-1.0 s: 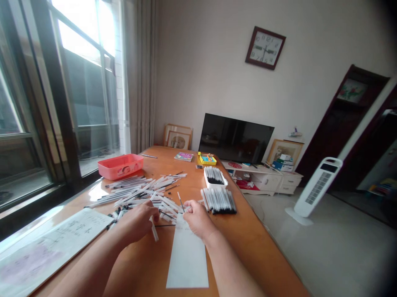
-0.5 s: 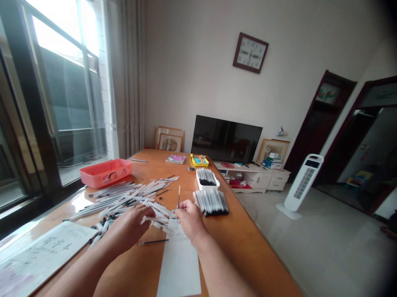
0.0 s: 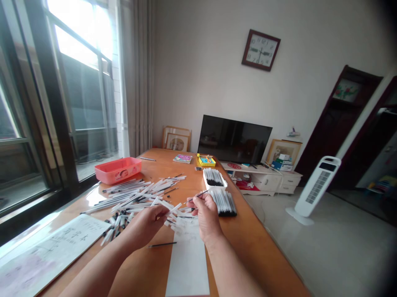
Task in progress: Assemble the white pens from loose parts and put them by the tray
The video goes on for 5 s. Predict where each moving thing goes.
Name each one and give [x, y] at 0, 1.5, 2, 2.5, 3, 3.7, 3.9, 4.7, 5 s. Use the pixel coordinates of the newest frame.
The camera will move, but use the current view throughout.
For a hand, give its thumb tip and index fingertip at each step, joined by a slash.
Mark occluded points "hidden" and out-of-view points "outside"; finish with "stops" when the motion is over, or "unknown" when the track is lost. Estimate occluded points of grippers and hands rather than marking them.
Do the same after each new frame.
white pen barrel: [173, 210] [176, 212] [178, 210] [170, 204] [156, 197] [148, 194] [145, 193] stops
thin black ink refill: [198, 195] [195, 198] [189, 200] hidden hidden hidden hidden hidden hidden
left hand: [169, 216]/[165, 222] [169, 218]/[170, 223] [170, 219]/[171, 222] [168, 214]/[168, 216] [161, 204]/[160, 203] [152, 200]/[153, 200] stops
right hand: [195, 197]/[197, 198] [193, 198]/[193, 200] [189, 203]/[186, 201] [191, 216]/[188, 215] [194, 222]/[191, 222] [177, 215]/[173, 216] [165, 222]/[162, 221] unknown

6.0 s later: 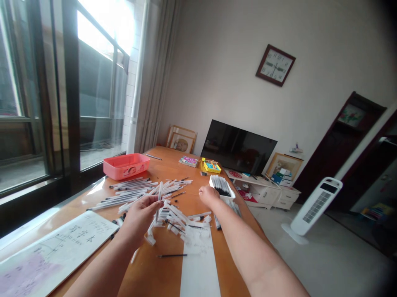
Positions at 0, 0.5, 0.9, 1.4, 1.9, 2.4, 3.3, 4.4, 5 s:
white pen barrel: [159, 195] [160, 193] [162, 195] [181, 205] [196, 219] [193, 218] [192, 220] stops
left hand: [166, 201]/[165, 202] [165, 201]/[165, 202] [167, 204]/[167, 203] [182, 216]/[181, 217] [193, 232]/[192, 233] [197, 222]/[194, 230] [195, 218]/[193, 226] [196, 222]/[194, 231] [198, 226]/[194, 233]
right hand: [201, 195]/[200, 195] [177, 202]/[176, 203] [183, 198]/[184, 197] [208, 207]/[208, 205] [209, 209]/[206, 208] [201, 214]/[196, 211] [203, 213]/[197, 208] [199, 218]/[192, 213] [199, 221]/[192, 218]

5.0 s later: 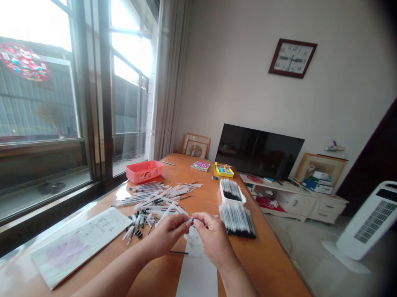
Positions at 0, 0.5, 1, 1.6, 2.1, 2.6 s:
right hand: [195, 219]/[191, 217] [195, 221]/[198, 235] stops

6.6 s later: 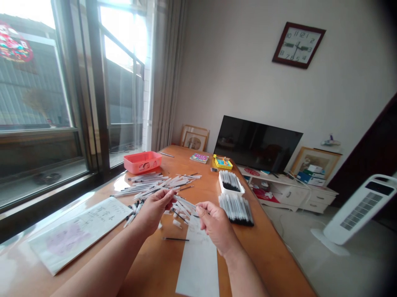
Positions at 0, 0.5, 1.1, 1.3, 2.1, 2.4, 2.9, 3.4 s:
white pen barrel: [185, 203] [179, 204] [179, 206] [180, 206] [185, 207] [182, 204] [182, 203] [207, 196]
left hand: [176, 192]/[177, 197] [173, 191]/[176, 191] [176, 192]/[176, 191] [175, 192]/[176, 191] [174, 190]/[175, 190] [170, 188]/[169, 187] [172, 189]/[171, 187] [176, 191]/[174, 189]
right hand: [198, 207]/[195, 211] [183, 216]/[178, 211] [184, 217]/[178, 211] [184, 218]/[178, 210] [198, 203]/[190, 211] [201, 207]/[197, 216] [196, 213]/[197, 216] [219, 207]/[219, 210]

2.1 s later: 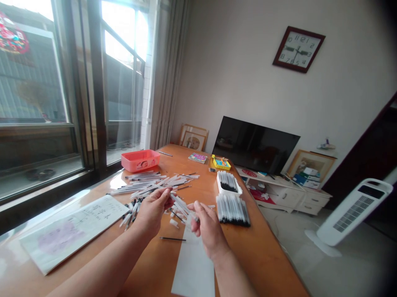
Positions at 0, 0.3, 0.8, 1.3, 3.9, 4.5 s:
white pen barrel: [183, 206] [180, 203] [181, 203] [205, 196] hidden hidden
left hand: [173, 190]/[173, 189] [168, 187]/[168, 186] [170, 188]/[170, 187] [175, 191]/[173, 188] [168, 188]/[167, 190] [165, 189]/[163, 189]
right hand: [196, 202]/[188, 210] [199, 207]/[194, 215] [194, 213]/[195, 216] [217, 207]/[217, 211] [219, 213]/[218, 217] [186, 221]/[186, 219]

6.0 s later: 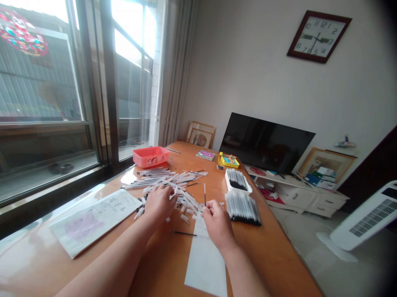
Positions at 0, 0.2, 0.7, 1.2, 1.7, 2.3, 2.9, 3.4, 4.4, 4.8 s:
thin black ink refill: [205, 196] [206, 194] [226, 194] [228, 194] [223, 195] hidden hidden hidden hidden hidden
white pen barrel: hidden [174, 193] [192, 192] [204, 204] [206, 204] [202, 201] [201, 199] [201, 199] [203, 202] [205, 204]
left hand: [177, 194]/[173, 197] [176, 197]/[172, 197] [191, 196]/[189, 200] [201, 210]/[199, 213] [201, 211]/[198, 213] [199, 206]/[197, 209] [199, 205]/[196, 207] [199, 204]/[196, 207] [199, 207]/[196, 209] [200, 210]/[197, 211]
right hand: [206, 208]/[204, 210] [207, 207]/[205, 210] [224, 195]/[224, 198] [227, 194]/[228, 195] [218, 197]/[214, 201] [223, 207]/[217, 202] [221, 209]/[215, 208] [214, 212]/[208, 212] [217, 200]/[216, 196] [218, 200]/[218, 199]

